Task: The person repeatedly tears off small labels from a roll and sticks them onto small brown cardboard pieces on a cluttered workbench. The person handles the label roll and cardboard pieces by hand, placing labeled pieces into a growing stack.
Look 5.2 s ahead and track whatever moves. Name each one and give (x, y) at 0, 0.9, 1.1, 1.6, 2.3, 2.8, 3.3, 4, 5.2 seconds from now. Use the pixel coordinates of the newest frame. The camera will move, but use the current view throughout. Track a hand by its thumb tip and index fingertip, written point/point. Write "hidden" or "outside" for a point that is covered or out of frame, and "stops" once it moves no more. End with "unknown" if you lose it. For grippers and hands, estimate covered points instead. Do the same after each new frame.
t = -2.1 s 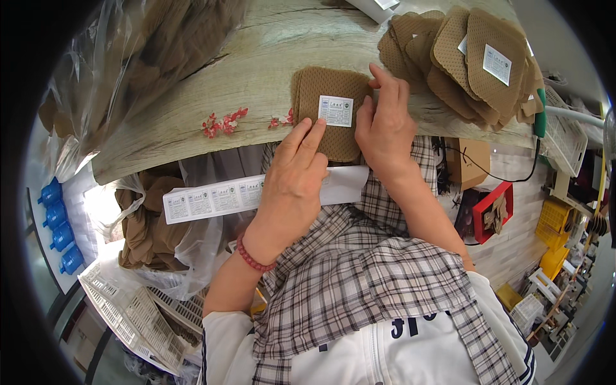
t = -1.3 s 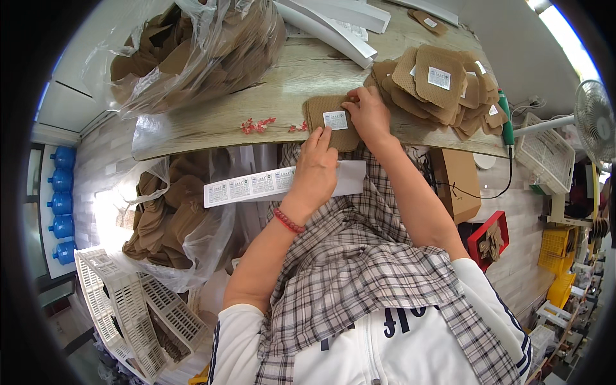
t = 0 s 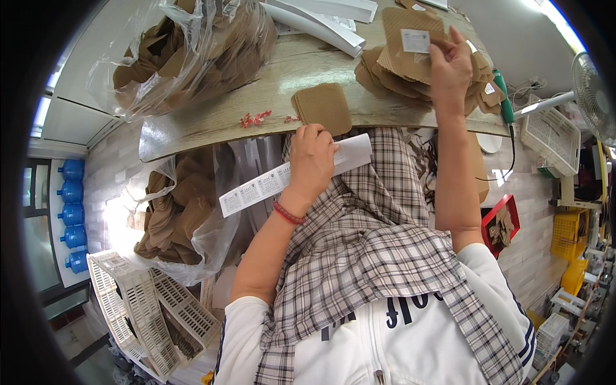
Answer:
white label backing strip: (289, 175) (309, 184) (311, 180) (287, 167) (284, 167) (281, 168) (285, 167) (283, 165) (307, 178)
brown textured pad: (414, 43) (431, 57) (431, 57) (431, 57) (431, 57) (431, 57) (431, 57) (431, 57) hidden
brown textured pad: (324, 109) (324, 109) (324, 109) (318, 114) (314, 114) (312, 114) (318, 116) (315, 110) (418, 58)
small white printed label: hidden (338, 167) (346, 192) (326, 113) (322, 117) (317, 117) (319, 114) (317, 109) (417, 58)
left hand: (335, 146)/(329, 144) (321, 168)/(322, 165) (320, 172)/(319, 170) (315, 154)/(313, 151) (312, 154)/(311, 151) (312, 155)/(310, 152) (315, 153)/(312, 152) (316, 148)/(313, 147) (312, 170)/(312, 162)
right hand: (432, 45)/(450, 29) (353, 172)/(351, 169) (358, 179)/(361, 175) (331, 102)/(334, 104) (329, 106)/(332, 106) (327, 111)/(327, 102) (329, 98)/(337, 94) (329, 89)/(336, 89) (343, 165)/(344, 161)

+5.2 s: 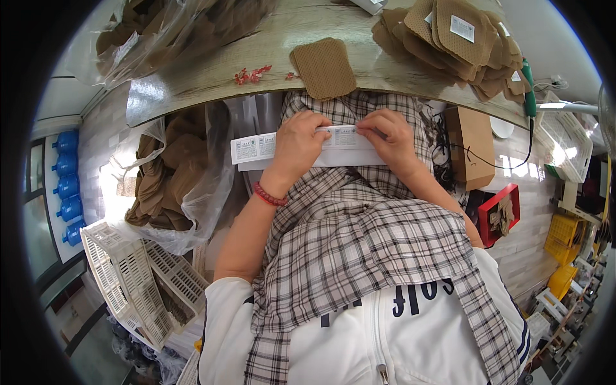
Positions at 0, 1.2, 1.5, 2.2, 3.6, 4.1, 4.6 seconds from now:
white label backing strip: (320, 141) (308, 129) (306, 129) (305, 130) (313, 123) (334, 122) (329, 138)
brown textured pad: (325, 68) (322, 73) (320, 73) (318, 76) (319, 67) (457, 24) (462, 29)
small white printed label: (345, 138) (334, 77) (331, 77) (321, 77) (320, 66) (457, 24) (463, 29)
left hand: (326, 133)/(326, 124) (316, 116)/(317, 109) (314, 116)/(315, 110) (311, 116)/(312, 112) (312, 110)/(312, 104) (335, 114)/(330, 107) (310, 134)/(310, 125)
right hand: (361, 130)/(363, 126) (339, 61)/(343, 62) (337, 61)/(342, 61) (332, 61)/(333, 48) (325, 57)/(331, 36) (471, 8)/outside (345, 127)/(347, 121)

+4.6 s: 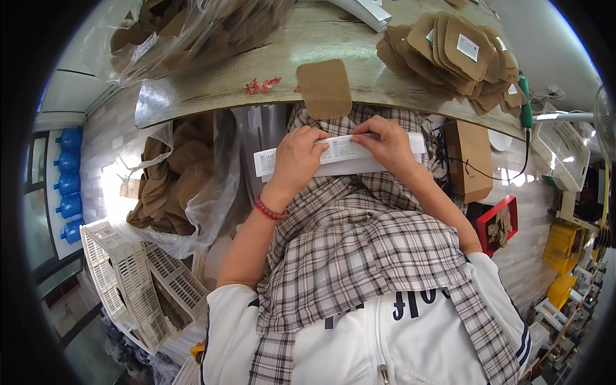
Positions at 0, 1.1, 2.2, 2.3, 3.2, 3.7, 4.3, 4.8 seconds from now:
white label backing strip: (342, 149) (329, 145) (329, 145) (328, 145) (330, 145) (332, 149) (338, 150) (356, 163)
brown textured pad: (324, 89) (319, 86) (321, 88) (322, 88) (322, 89) (321, 92) (321, 87) (405, 44)
small white printed label: (341, 147) (336, 92) (331, 92) (330, 93) (327, 93) (323, 92) (322, 87) (407, 43)
left hand: (323, 145)/(324, 136) (320, 129)/(322, 127) (319, 131)/(320, 128) (319, 132)/(320, 128) (318, 129)/(319, 130) (318, 131)/(319, 133) (321, 132)/(320, 130) (335, 155)/(335, 149)
right hand: (356, 139)/(359, 134) (340, 78)/(343, 79) (337, 78)/(341, 79) (337, 78)/(340, 79) (335, 81)/(339, 80) (332, 87)/(335, 78) (335, 79)/(347, 66) (428, 40)/(440, 31)

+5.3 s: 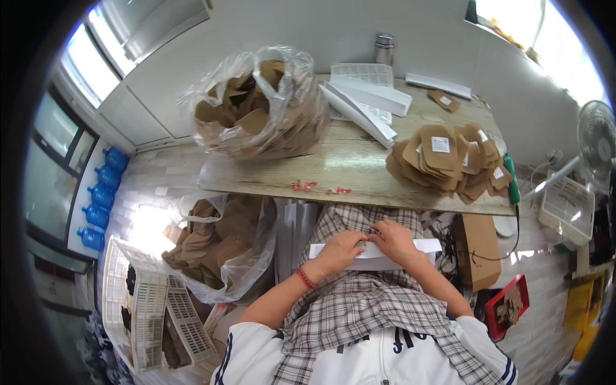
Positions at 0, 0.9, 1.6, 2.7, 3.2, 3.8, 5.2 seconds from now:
white label backing strip: (373, 249) (361, 252) (362, 252) (369, 258) (356, 244) (367, 238) (364, 237)
brown textured pad: hidden (254, 124) (227, 100) (354, 190) stops
small white printed label: hidden hidden hidden (351, 257) (371, 233) (361, 193) (355, 194)
left hand: (358, 247)/(360, 237) (250, 135)/(243, 123) (214, 104)/(209, 96) (336, 255)/(339, 249) (330, 242)/(331, 238) (341, 223)/(342, 223) (338, 223)/(343, 221)
right hand: (371, 234)/(374, 228) (363, 245)/(366, 241) (363, 246)/(364, 242) (362, 254)/(364, 250) (381, 229)/(383, 229) (364, 183)/(365, 183) (362, 187)/(363, 182)

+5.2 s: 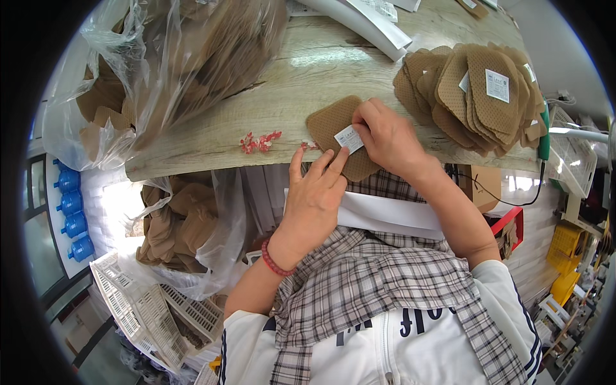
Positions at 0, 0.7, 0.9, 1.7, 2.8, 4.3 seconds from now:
white label backing strip: (371, 212) (371, 212) (371, 210) (387, 215) (376, 215) hidden
brown textured pad: (345, 138) (346, 136) (342, 134) (479, 87) (483, 91) (483, 91)
small white printed label: (349, 140) (349, 134) (345, 131) (482, 87) stops
small white printed label: hidden hidden hidden hidden (372, 146) (349, 135)
left hand: (329, 191)/(336, 188) (331, 189)/(332, 190) (331, 187)/(330, 188) (330, 201)/(327, 197) (314, 191)/(314, 190) unknown
right hand: (359, 125)/(361, 119) (359, 113)/(361, 104) (358, 109)/(362, 106) (475, 107)/(497, 86) (382, 150)/(382, 149) (360, 125)/(363, 123)

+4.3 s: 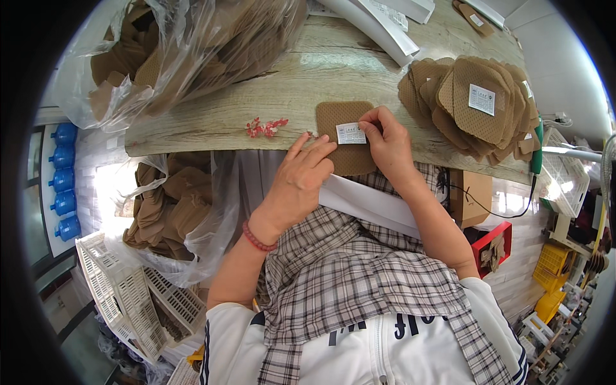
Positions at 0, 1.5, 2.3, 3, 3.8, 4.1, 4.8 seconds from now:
white label backing strip: hidden (373, 208) (376, 201) (387, 204) (390, 207) (391, 211) (382, 203)
brown textured pad: hidden (345, 136) (342, 124) (485, 77) (486, 85) stops
small white printed label: (350, 134) (347, 136) (345, 127) (486, 76) (488, 83) stops
small white printed label: hidden hidden hidden hidden (325, 205) (326, 206) (329, 236)
right hand: (363, 123)/(366, 122) (373, 122)/(375, 103) (354, 126)/(362, 117) (506, 81)/(542, 74) (336, 197)/(338, 194) (339, 200)/(341, 198) (349, 218)/(354, 219)

